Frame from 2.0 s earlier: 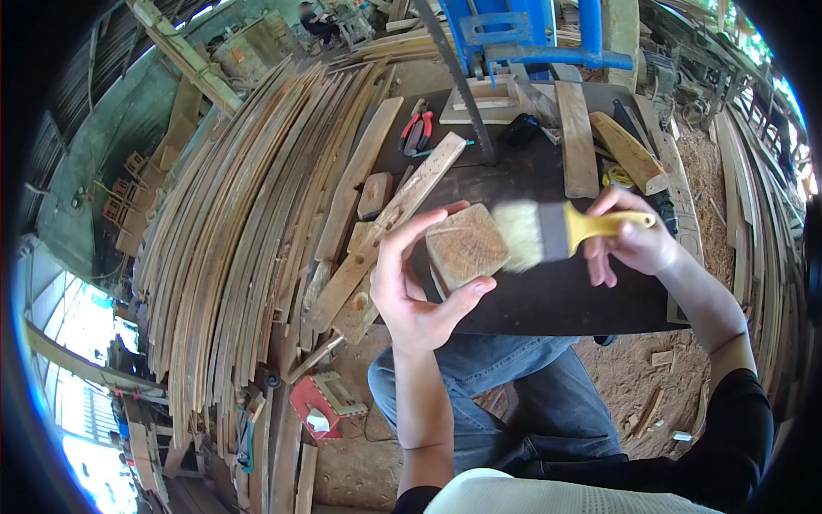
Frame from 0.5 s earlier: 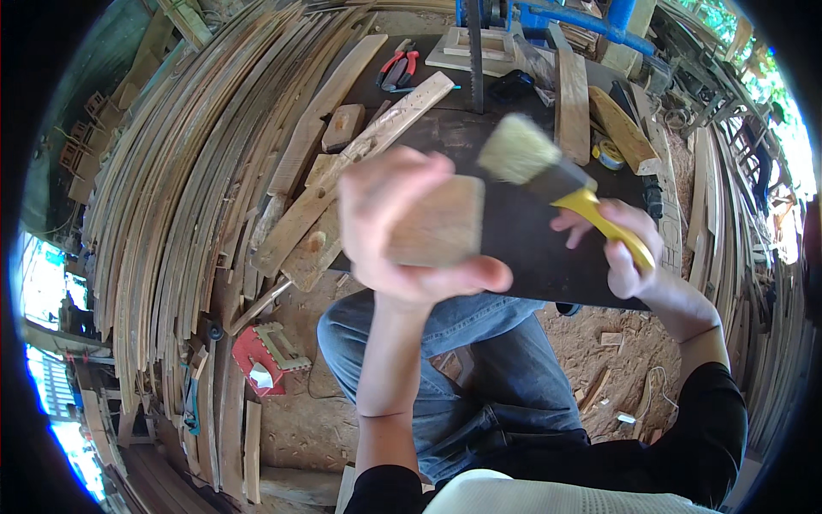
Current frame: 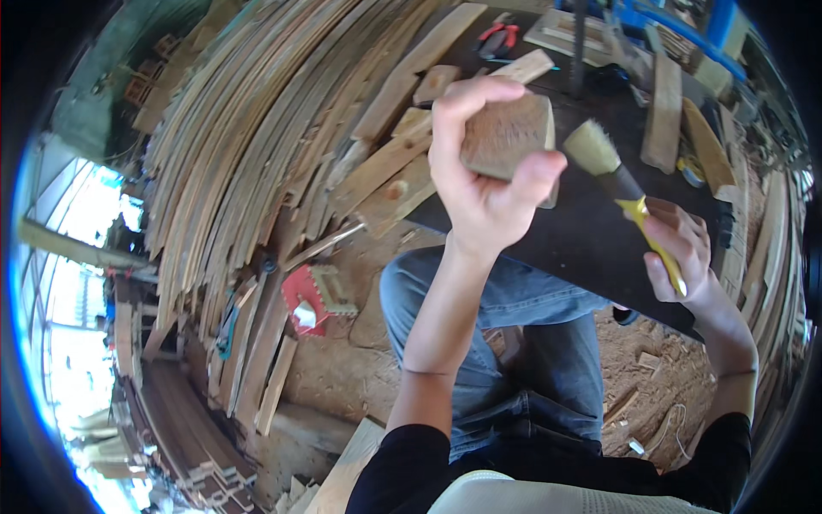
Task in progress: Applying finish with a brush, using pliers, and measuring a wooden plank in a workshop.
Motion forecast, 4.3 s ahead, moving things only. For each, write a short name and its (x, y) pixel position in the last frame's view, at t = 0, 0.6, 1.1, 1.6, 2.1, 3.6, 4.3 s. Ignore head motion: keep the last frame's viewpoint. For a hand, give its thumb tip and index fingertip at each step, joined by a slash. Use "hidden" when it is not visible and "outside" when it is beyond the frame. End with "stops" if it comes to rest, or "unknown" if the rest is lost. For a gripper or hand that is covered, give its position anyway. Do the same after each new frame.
square wooden block: (510, 139) (469, 148) (524, 174) (542, 184) (553, 191) (549, 193) (545, 185)
yellow-handled paintbrush: (629, 202) (602, 155) (621, 166) (627, 155) (608, 199) (616, 180) (614, 165)
left hand: (579, 171)/(506, 85) (466, 123)/(415, 90) (496, 194)/(460, 157) (530, 223)/(492, 192) (538, 238)/(504, 207) (523, 250)/(494, 232) (518, 249)/(481, 224)
right hand: (640, 247)/(645, 220) (631, 186)/(614, 158) (643, 163)/(633, 159) (637, 170)/(632, 156) (632, 218)/(624, 197) (627, 199)/(629, 186) (626, 172)/(621, 171)

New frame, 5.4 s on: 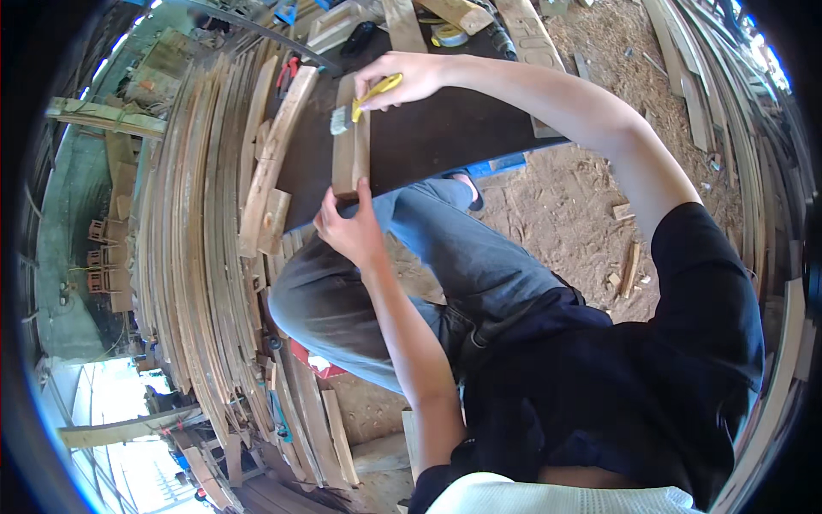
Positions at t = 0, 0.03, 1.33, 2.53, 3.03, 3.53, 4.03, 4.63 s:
yellow-handled paintbrush: (362, 100) (362, 100) (366, 112) (365, 141) (374, 149) (379, 127) (371, 117) (366, 103)
left hand: (362, 182)/(335, 189) (362, 181)/(335, 188) (379, 188)/(346, 188) (382, 207)/(350, 203) (288, 261)/(293, 246) (259, 280)/(278, 254) (391, 208)/(347, 192) (386, 185)/(353, 188)
right hand: (363, 109)/(365, 106) (364, 109)/(366, 105) (376, 111)/(373, 107) (381, 140)/(373, 130) (400, 149)/(380, 139) (397, 126)/(380, 117) (394, 126)/(385, 117) (389, 110)/(374, 104)

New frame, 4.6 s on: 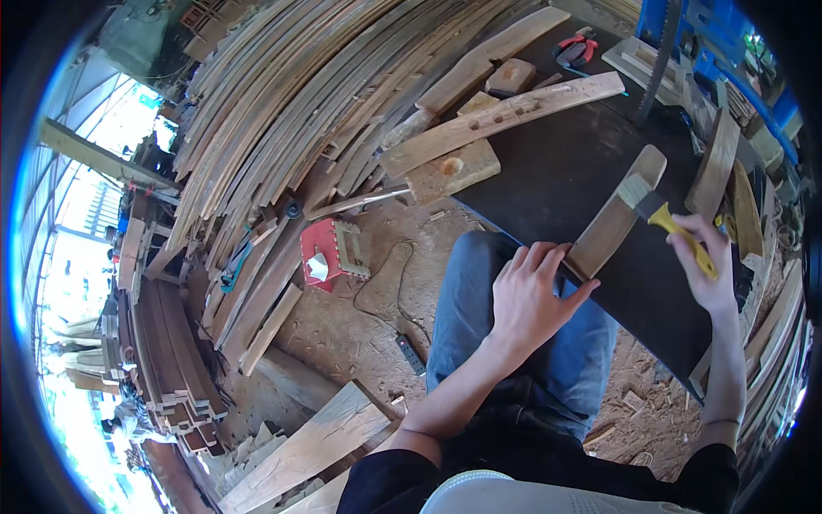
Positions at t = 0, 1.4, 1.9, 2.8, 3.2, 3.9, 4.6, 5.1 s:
yellow-handled paintbrush: (663, 217) (651, 248) (644, 253) (666, 237) (663, 238) (693, 199) (626, 289) (652, 247)
left hand: (591, 282)/(565, 247) (588, 286)/(564, 245) (586, 281)/(567, 245) (563, 291)/(550, 257) (555, 292)/(544, 254) (557, 295)/(545, 261) (550, 278)/(540, 273) (551, 275)/(534, 230)
right hand: (669, 249)/(669, 232) (668, 262)/(663, 253) (672, 250)/(664, 246) (679, 251)/(670, 242) (671, 249)/(667, 238) (692, 211)/(686, 197) (643, 309)/(639, 287) (661, 274)/(659, 253)

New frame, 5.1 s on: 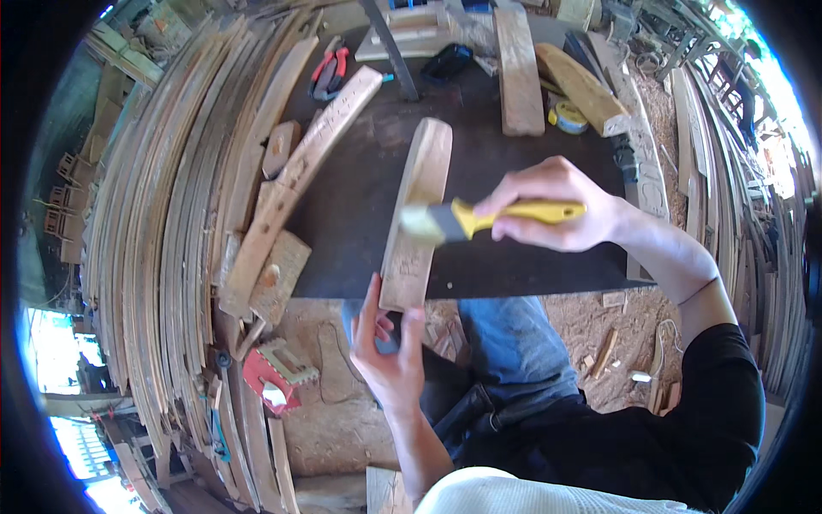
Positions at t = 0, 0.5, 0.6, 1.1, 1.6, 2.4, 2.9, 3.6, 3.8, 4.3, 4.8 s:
square wooden block: (417, 212) (416, 213) (414, 214) (420, 220) (410, 232) (406, 235) (400, 230) (388, 226) (394, 224) (398, 224) (411, 226)
yellow-handled paintbrush: (475, 218) (497, 163) (486, 180) (478, 219) (468, 220) (475, 222) (472, 201) (457, 270) (459, 254) (467, 302) (468, 266)
left hand: (412, 305)/(370, 278) (420, 306)/(375, 277) (423, 304)/(375, 274) (425, 315)/(380, 284) (422, 324)/(377, 296) (414, 327)/(379, 306) (401, 320)/(383, 306) (364, 311)/(388, 346) (370, 310)/(396, 344) (385, 312)/(403, 344) (396, 314)/(411, 345)
right hand: (506, 233)/(487, 219) (511, 184)/(499, 175) (509, 206)/(497, 196) (506, 236)/(489, 227) (505, 218)/(476, 212) (501, 220)/(476, 215) (497, 212)/(471, 196) (493, 284)/(464, 279) (498, 276)/(467, 266) (509, 301)/(479, 299) (509, 268)/(478, 263)

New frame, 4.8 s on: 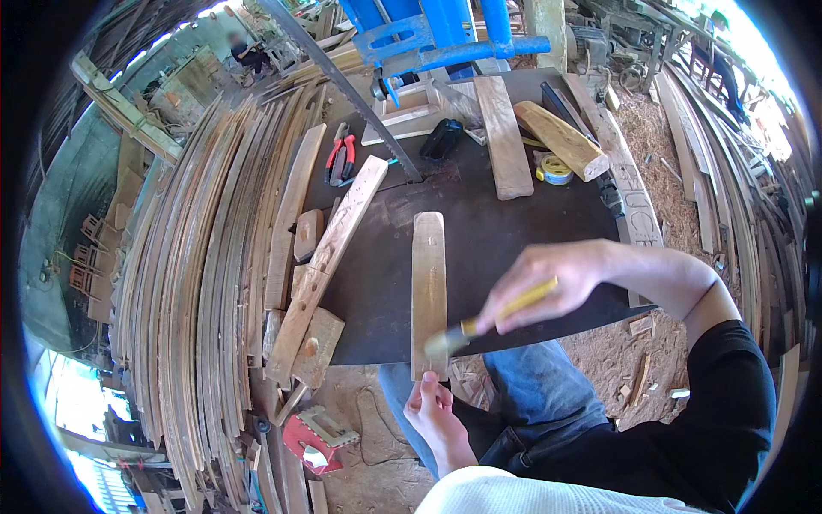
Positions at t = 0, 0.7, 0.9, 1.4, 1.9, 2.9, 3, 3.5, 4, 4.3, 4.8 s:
yellow-handled paintbrush: (478, 325) (479, 325) (479, 270) (482, 269) (476, 342) (480, 259) (485, 249) (481, 291) (487, 325) (489, 337) (490, 319)
left hand: (424, 373)/(440, 399) (429, 380)/(444, 402) (430, 379)/(445, 402) (429, 380)/(425, 383) (454, 370)/(407, 354) (454, 371)/(411, 354) (453, 370)/(411, 353) (453, 370)/(412, 352) (464, 366)/(419, 346) stops
right hand: (513, 321)/(485, 321) (513, 339)/(488, 336) (501, 288)/(479, 277) (499, 293)/(476, 283) (506, 345)/(481, 338) (498, 260)/(481, 256) (498, 263)/(482, 254) (504, 302)/(493, 293) (515, 316)/(498, 304) (524, 337)/(507, 326) (520, 315)/(503, 310)

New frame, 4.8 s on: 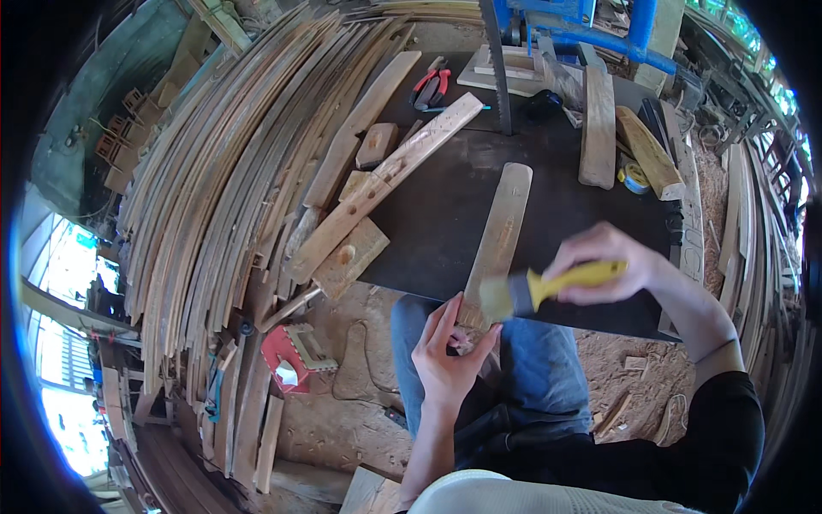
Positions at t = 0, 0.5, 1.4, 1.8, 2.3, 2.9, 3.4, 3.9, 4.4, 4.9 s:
yellow-handled paintbrush: (542, 287) (560, 196) (543, 279) (535, 308) (551, 236) (520, 310) (537, 279) (538, 283) (550, 268) (570, 216)
left hand: (494, 327)/(461, 294) (495, 328)/(461, 296) (489, 328)/(456, 293) (477, 322)/(444, 297) (459, 325)/(440, 300) (466, 327)/(438, 294) (453, 313)/(430, 286) (449, 312)/(428, 287) (455, 314)/(432, 288) (470, 324)/(443, 296)
right hand: (570, 293)/(558, 282) (570, 205)/(568, 195) (572, 285)/(559, 271) (565, 309)/(551, 293) (562, 261)/(553, 242) (553, 319)/(530, 307) (561, 290)/(549, 279) (562, 289)/(553, 282) (567, 268)/(554, 257) (581, 222)/(566, 217)

